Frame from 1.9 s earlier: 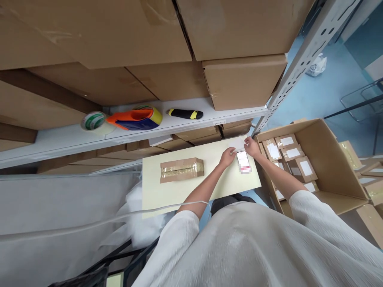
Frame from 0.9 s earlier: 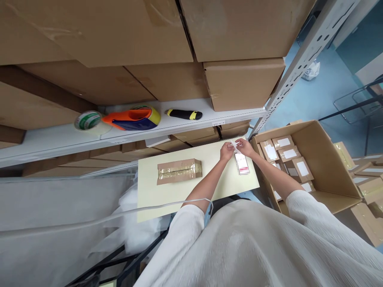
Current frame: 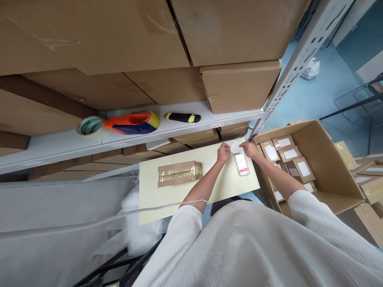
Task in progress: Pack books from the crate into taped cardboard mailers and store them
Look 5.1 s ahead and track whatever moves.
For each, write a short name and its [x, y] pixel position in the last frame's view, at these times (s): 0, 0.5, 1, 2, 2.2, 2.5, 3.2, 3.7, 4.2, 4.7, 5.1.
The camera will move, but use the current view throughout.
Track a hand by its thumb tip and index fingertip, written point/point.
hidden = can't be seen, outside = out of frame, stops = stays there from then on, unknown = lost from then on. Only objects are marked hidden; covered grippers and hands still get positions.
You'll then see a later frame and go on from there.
taped cardboard mailer: [180, 173] [180, 173] [180, 173] [180, 173] [180, 173] [180, 173] [180, 176] [179, 177] [176, 178] [179, 177] [190, 179]
white shipping label: [235, 147] [225, 147] [215, 149] [191, 166] [181, 173] [173, 176] [179, 174] [178, 175] [176, 177] [179, 175] [189, 177]
left hand: [230, 151]/[229, 148] [217, 152]/[218, 149] [212, 152]/[213, 148] unknown
right hand: [244, 147]/[239, 147] [251, 149]/[247, 147] [250, 152]/[247, 151] [201, 164]/[202, 163] [187, 171]/[192, 168] [178, 177]/[185, 174] [189, 172]/[189, 166] [189, 173]/[189, 167] [177, 188]/[181, 171] [188, 181]/[195, 168] [198, 190]/[206, 170]

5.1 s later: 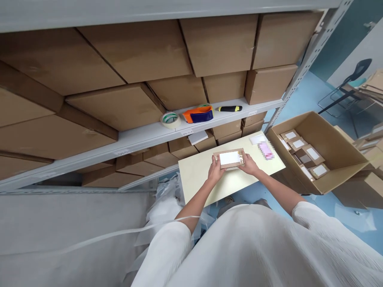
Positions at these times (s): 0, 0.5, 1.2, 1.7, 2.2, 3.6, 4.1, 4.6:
taped cardboard mailer: [230, 159] [270, 151] [321, 150] [313, 152] [306, 153] [305, 156] [304, 152] [278, 146]
white shipping label: [230, 158] [271, 150] [321, 149] [313, 151] [306, 153] [305, 156] [304, 152] [278, 146]
left hand: [226, 169]/[219, 155] [262, 160]/[260, 144] [309, 151]/[314, 140] [304, 149]/[308, 143] [299, 149]/[303, 145] [301, 150]/[305, 147] [302, 146]/[305, 142] [281, 140]/[282, 136]
right hand: [239, 167]/[242, 151] [279, 162]/[284, 149] [325, 163]/[333, 155] unknown

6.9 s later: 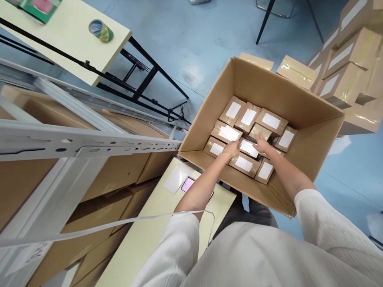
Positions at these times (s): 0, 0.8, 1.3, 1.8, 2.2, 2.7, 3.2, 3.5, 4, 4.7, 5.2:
left hand: [239, 149]/[240, 143] [238, 164]/[240, 153] [205, 243]/[202, 224] outside outside outside outside outside outside outside outside
right hand: [251, 145]/[254, 134] [268, 158]/[265, 150] [235, 197]/[226, 190] outside outside outside outside outside outside outside outside

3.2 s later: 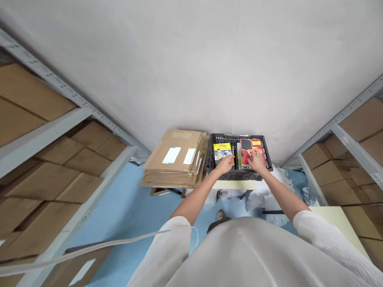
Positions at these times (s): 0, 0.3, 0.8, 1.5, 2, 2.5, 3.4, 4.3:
red book: [253, 152] [250, 151] [248, 151] [303, 175] [342, 230] [333, 233] [335, 241] [333, 242]
left hand: [232, 162]/[236, 158] [242, 160]/[247, 156] [241, 161]/[246, 155] [291, 185]/[299, 180] [322, 226]/[333, 227] [318, 225]/[323, 228] [326, 231]/[334, 236] [313, 235]/[321, 237]
right hand: [248, 159]/[249, 153] [251, 158]/[259, 152] [253, 157]/[260, 149] [308, 188]/[319, 180] [343, 247]/[355, 243] [334, 252]/[334, 246] [331, 252]/[335, 250] [332, 255]/[343, 259]

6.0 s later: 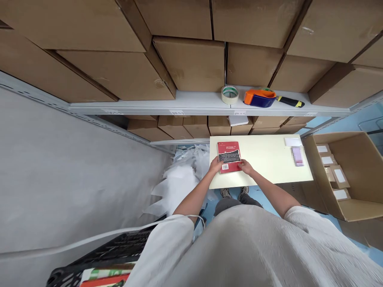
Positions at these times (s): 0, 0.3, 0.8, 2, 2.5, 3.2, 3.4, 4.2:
red book: [229, 157] [233, 156] [233, 156] [224, 157] [222, 153] [220, 150] stops
left hand: [224, 161]/[223, 156] [228, 165]/[228, 155] [231, 169]/[230, 160] [221, 161]/[220, 158] [220, 173]/[221, 161] [228, 164]/[231, 156] [236, 162]/[237, 155] [264, 161]/[263, 155]
right hand: [239, 164]/[239, 160] [242, 163]/[244, 157] [241, 161]/[243, 159] [234, 168]/[232, 165] [231, 175]/[228, 164] [254, 157]/[253, 151] [271, 146]/[269, 141] [292, 103]/[290, 100]

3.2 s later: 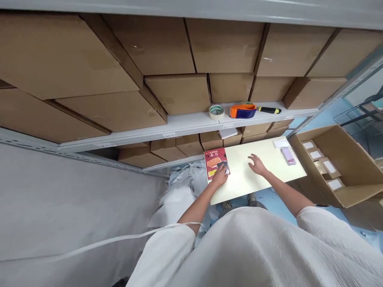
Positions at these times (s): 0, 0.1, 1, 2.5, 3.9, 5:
black and yellow utility knife: [269, 110] [269, 110] [268, 108] [283, 163] stops
orange and blue tape dispenser: [243, 112] [243, 112] [243, 112] [243, 112] [250, 114] [276, 160]
left hand: [226, 175]/[228, 167] [233, 172]/[233, 164] [260, 165]/[257, 159] [259, 173]/[259, 168] [237, 168]/[238, 163] [257, 178]/[257, 173]
right hand: [250, 163]/[247, 157] [262, 150]/[260, 146] [271, 110]/[269, 108] [284, 168]/[284, 165] [255, 120]/[253, 116] [274, 166]/[272, 165]

